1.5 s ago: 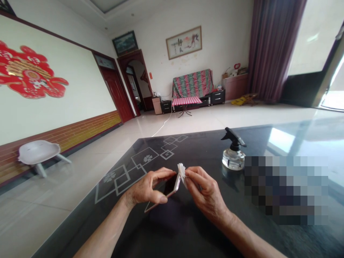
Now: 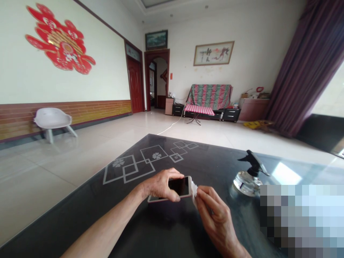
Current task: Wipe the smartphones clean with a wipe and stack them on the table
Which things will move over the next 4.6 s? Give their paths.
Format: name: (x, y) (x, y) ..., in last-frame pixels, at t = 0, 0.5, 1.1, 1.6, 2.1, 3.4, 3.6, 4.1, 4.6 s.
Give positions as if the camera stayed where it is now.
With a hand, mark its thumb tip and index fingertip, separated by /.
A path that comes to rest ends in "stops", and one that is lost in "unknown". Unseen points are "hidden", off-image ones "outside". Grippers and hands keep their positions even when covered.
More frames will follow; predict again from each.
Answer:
white smartphone: (174, 188) (181, 197) (176, 191) (177, 192) (180, 197) (175, 197) (175, 197) (170, 194) (167, 200)
white wipe: (194, 191) (200, 183) (196, 190) (197, 188) (200, 186) (217, 202) stops
left hand: (179, 203)/(189, 179) (185, 213)/(196, 187) (181, 205)/(191, 182) (181, 207)/(191, 183) (184, 214)/(196, 188) (174, 211)/(187, 191) (173, 210)/(187, 190) (155, 191)/(167, 176) (150, 181)/(159, 174)
right hand: (198, 197)/(193, 197) (204, 192)/(199, 190) (200, 196)/(195, 196) (201, 195)/(195, 194) (204, 192)/(198, 191) (194, 209)/(186, 192) (191, 211)/(187, 191) (186, 214)/(184, 193) (174, 229)/(176, 198)

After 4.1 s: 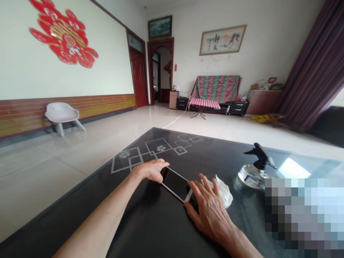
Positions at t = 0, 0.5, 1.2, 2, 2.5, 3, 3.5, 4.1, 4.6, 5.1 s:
white smartphone: (175, 183) (172, 189) (173, 189) (171, 201) (175, 201) (176, 204) (290, 229) (291, 205) (294, 209) (296, 207)
left hand: (160, 180)/(171, 168) (155, 172)/(164, 165) (157, 170)/(162, 166) (162, 187)/(166, 183) (163, 195)/(168, 192) (165, 196)/(169, 201) (263, 215)/(274, 222) (274, 187)/(264, 183) (275, 198)/(277, 200) (281, 205)/(282, 203)
right hand: (189, 202)/(188, 184) (178, 215)/(180, 187) (175, 211)/(179, 186) (188, 202)/(185, 191) (189, 214)/(184, 197) (191, 215)/(183, 200) outside/(307, 226) (333, 226)/(308, 206) (336, 226)/(310, 207) (334, 230)/(307, 207)

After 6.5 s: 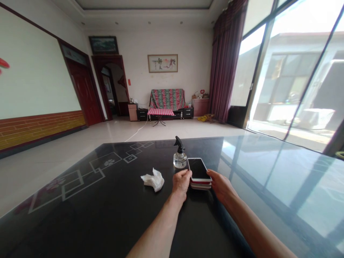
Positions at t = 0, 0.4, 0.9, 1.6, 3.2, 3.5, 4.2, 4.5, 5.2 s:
white smartphone: (198, 169) (199, 169) (197, 169) (187, 198) (80, 175) (79, 175) stops
stack of smartphones: (199, 179) (200, 179) (197, 180) (186, 223) (73, 187) stops
left hand: (191, 171)/(194, 174) (192, 170)/(193, 174) (191, 171)/(191, 167) (180, 204)/(179, 195) (68, 181)/(74, 175) stops
right hand: (206, 172)/(205, 170) (206, 172)/(207, 171) (206, 173)/(205, 172) (200, 198)/(197, 198) unknown

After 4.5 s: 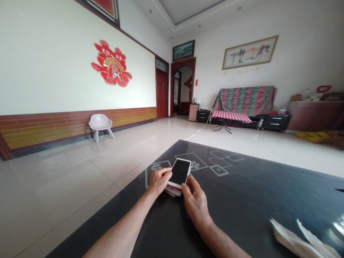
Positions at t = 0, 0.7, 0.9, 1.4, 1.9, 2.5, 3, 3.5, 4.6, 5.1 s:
white wipe: (302, 242) (302, 242) (302, 242) (302, 242) (302, 242) (302, 242) (302, 242) (302, 242) (304, 233) (298, 231)
stack of smartphones: (176, 183) (176, 184) (176, 184) (177, 184) (177, 185) (177, 185) (178, 186) (179, 186) (184, 188) (184, 188)
left hand: (170, 172)/(173, 169) (169, 171)/(172, 168) (170, 171)/(173, 168) (171, 172)/(174, 169) (170, 172)/(173, 169) (170, 169)/(174, 171) (176, 173)/(177, 174) (175, 172)/(176, 175) (306, 240)/(294, 219) (296, 218)/(290, 225)
right hand: (184, 182)/(185, 175) (184, 184)/(185, 175) (184, 182)/(184, 173) (186, 183)/(184, 172) (184, 182)/(185, 174) (187, 181)/(186, 172) (190, 179)/(187, 172) (194, 186)/(190, 177) (340, 255)/(325, 244) outside/(324, 234)

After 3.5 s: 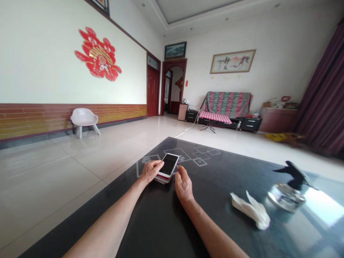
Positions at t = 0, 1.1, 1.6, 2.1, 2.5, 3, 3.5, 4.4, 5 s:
white wipe: (252, 210) (240, 195) (234, 193) (236, 193) (236, 193) (234, 194) (242, 196) (241, 189) (239, 208)
left hand: (162, 161)/(164, 164) (246, 199)/(242, 188) (241, 186)/(239, 192) (240, 184)/(236, 191) (239, 184)/(236, 192) (237, 181)/(235, 190) (254, 198)/(242, 188) (254, 196)/(254, 200) (244, 192)/(235, 179)
right hand: (177, 171)/(175, 165) (261, 204)/(256, 200) (257, 208)/(255, 193) (262, 203)/(255, 198) (264, 202)/(257, 202) (269, 201)/(253, 195) (271, 200)/(260, 204) (273, 199)/(256, 192) (268, 197)/(252, 195)

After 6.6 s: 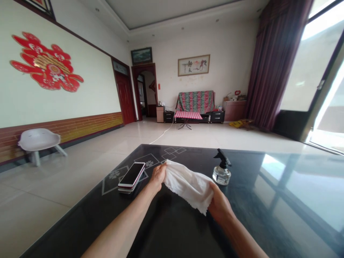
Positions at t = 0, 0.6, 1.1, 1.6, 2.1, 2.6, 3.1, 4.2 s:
white wipe: (188, 186) (188, 235) (186, 195) (189, 183) (181, 188) (179, 189) (179, 187) (182, 181)
left hand: (168, 163)/(169, 168) (169, 176)/(171, 178) (165, 181)/(178, 181) (183, 177)/(185, 173) (177, 171)/(178, 169) (171, 169)/(171, 168) (164, 171)/(162, 167) (157, 166)/(159, 161)

